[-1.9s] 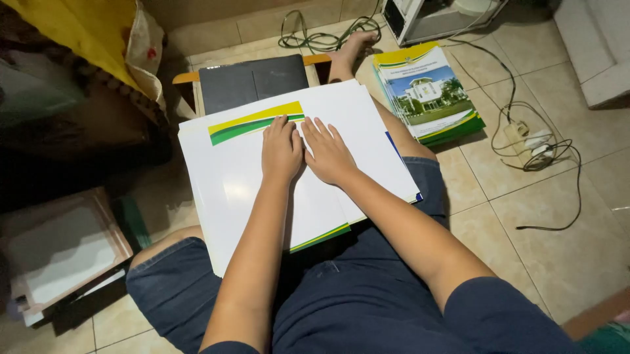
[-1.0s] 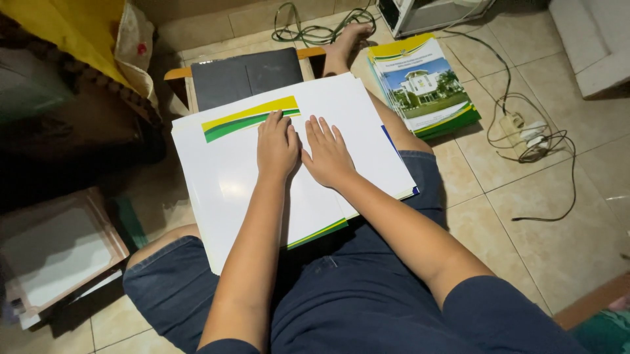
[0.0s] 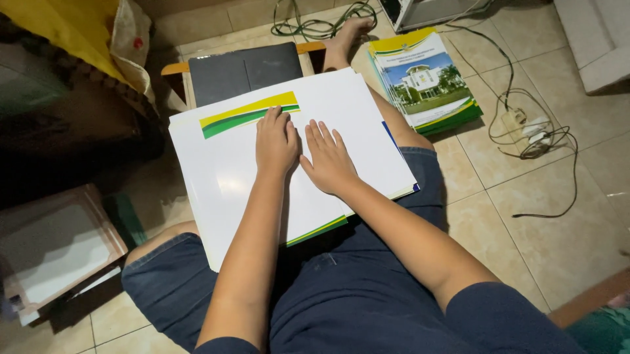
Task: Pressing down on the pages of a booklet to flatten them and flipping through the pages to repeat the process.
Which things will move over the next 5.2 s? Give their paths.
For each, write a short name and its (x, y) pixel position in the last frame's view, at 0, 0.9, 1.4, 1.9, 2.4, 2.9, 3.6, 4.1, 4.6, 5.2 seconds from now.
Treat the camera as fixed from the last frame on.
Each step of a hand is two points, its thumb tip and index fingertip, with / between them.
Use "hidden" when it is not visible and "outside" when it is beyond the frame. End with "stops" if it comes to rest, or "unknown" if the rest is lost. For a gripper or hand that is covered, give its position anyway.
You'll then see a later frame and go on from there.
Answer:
left hand: (291, 122)/(287, 115) (307, 110)/(298, 91) (299, 130)/(294, 112) (298, 126)/(291, 113) stops
right hand: (301, 155)/(308, 129) (310, 170)/(316, 145) (309, 155)/(311, 128) (307, 138)/(305, 116) (305, 130)/(298, 105) (306, 134)/(301, 110) (304, 132)/(298, 107) (303, 136)/(300, 112) (303, 136)/(300, 114) (303, 131)/(298, 107)

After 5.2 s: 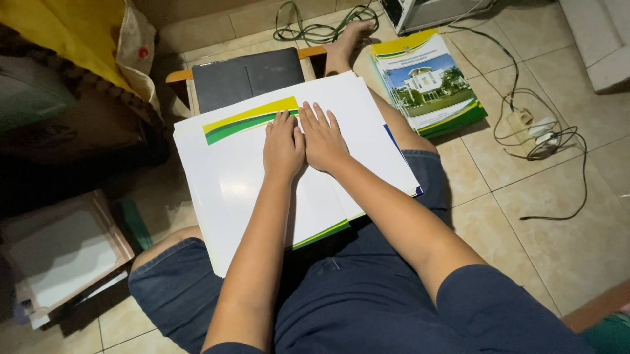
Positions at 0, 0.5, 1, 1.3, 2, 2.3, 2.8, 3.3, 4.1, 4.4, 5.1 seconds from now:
left hand: (298, 128)/(294, 118) (298, 129)/(294, 119) (310, 129)/(299, 110) (311, 121)/(301, 102) (309, 127)/(301, 107) (310, 132)/(300, 112) (303, 122)/(298, 101) (298, 142)/(294, 123) (316, 156)/(313, 135) (304, 121)/(301, 100) (297, 136)/(294, 115)
right hand: (306, 135)/(300, 111) (302, 128)/(297, 103) (316, 181)/(320, 154) (317, 185)/(322, 157) (314, 184)/(322, 156) (314, 183)/(322, 156) (312, 193)/(315, 166) (301, 132)/(293, 109) (322, 173)/(321, 148) (328, 193)/(328, 166) (314, 139)/(306, 122)

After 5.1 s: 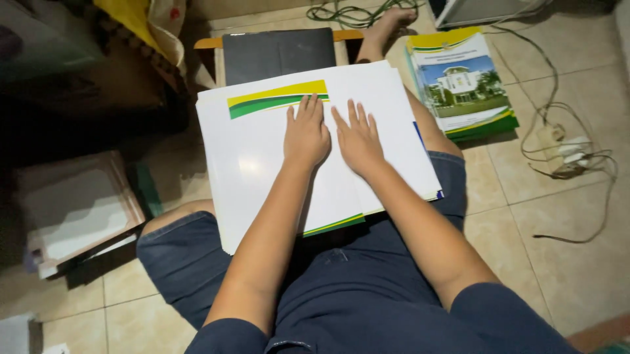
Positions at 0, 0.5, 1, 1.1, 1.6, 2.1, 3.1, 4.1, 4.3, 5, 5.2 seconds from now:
left hand: (322, 123)/(321, 101) (323, 123)/(319, 103) (322, 122)/(319, 102) (322, 122)/(320, 102) (322, 121)/(319, 101) (333, 102)/(322, 81) (330, 124)/(323, 102) (322, 118)/(318, 101) (320, 124)/(318, 101) (330, 109)/(325, 88) (333, 106)/(325, 86)
right hand: (340, 128)/(333, 109) (343, 136)/(337, 117) (344, 147)/(340, 126) (347, 160)/(344, 139) (335, 107)/(332, 87) (358, 185)/(351, 164) (352, 157)/(342, 136) (324, 114)/(320, 92) (333, 149)/(330, 126) (342, 157)/(340, 132) (353, 187)/(350, 163)

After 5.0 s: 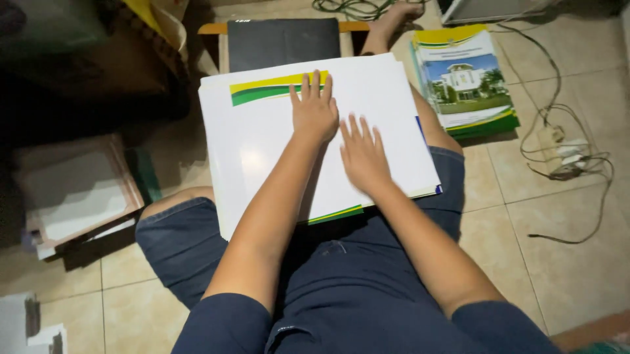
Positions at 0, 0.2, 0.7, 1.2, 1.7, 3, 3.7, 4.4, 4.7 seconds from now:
white folder with green and yellow bands and building photo: (296, 149) (294, 153) (295, 149) (299, 151) (340, 104) (496, 60) (466, 79) (468, 78) (474, 78)
left hand: (333, 99)/(328, 78) (335, 96)/(329, 75) (333, 93)/(328, 71) (334, 159)/(344, 139) (320, 163)/(338, 148) (326, 96)/(332, 101) (319, 100)/(326, 103) (320, 100)/(327, 102) (325, 102)/(330, 103)
right hand: (343, 147)/(342, 123) (352, 178)/(350, 154) (349, 160)/(345, 138) (348, 205)/(358, 182) (390, 157)/(394, 144) (479, 121)/(487, 111) (466, 129)/(471, 125) (465, 126)/(476, 132) (424, 126)/(420, 123)

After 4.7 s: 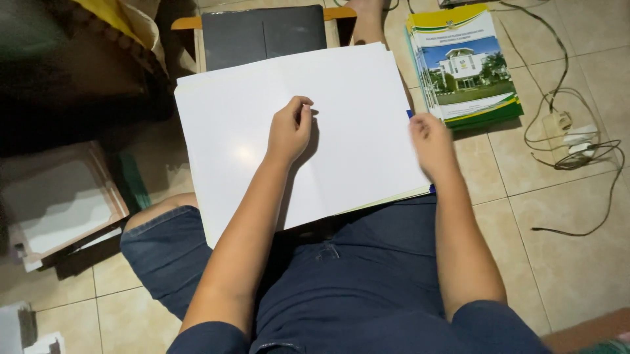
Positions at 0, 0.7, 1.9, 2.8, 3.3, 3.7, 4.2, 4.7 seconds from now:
white folder sheet with green and yellow bands: (360, 130) (361, 136) (282, 156) stops
left hand: (306, 106)/(313, 107) (314, 118)/(317, 112) (237, 158)/(233, 153) (323, 124)/(320, 99) (318, 117)/(312, 97) (317, 118)/(309, 96) (326, 115)/(309, 95) (322, 115)/(306, 95)
right hand: (415, 126)/(411, 123) (406, 151)/(422, 135) (322, 165)/(334, 140) (319, 168)/(330, 136) (318, 145)/(324, 114) (320, 153)/(326, 124) (316, 155)/(316, 126) (311, 130)/(308, 102)

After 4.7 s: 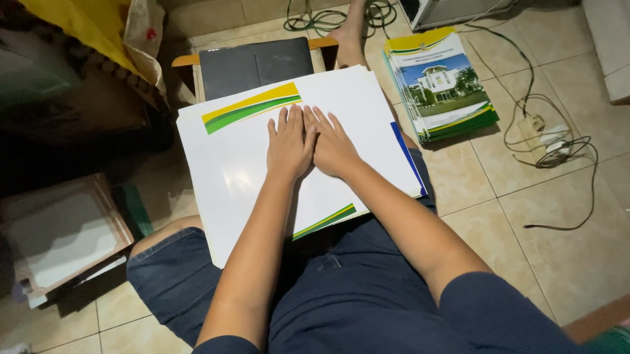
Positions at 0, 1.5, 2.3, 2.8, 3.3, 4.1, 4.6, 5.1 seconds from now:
right hand: (307, 139)/(302, 116) (315, 138)/(310, 114) (318, 149)/(308, 133) (300, 101)/(292, 79) (337, 168)/(326, 147) (333, 160)/(324, 141) (309, 106)/(297, 88) (317, 145)/(307, 126)

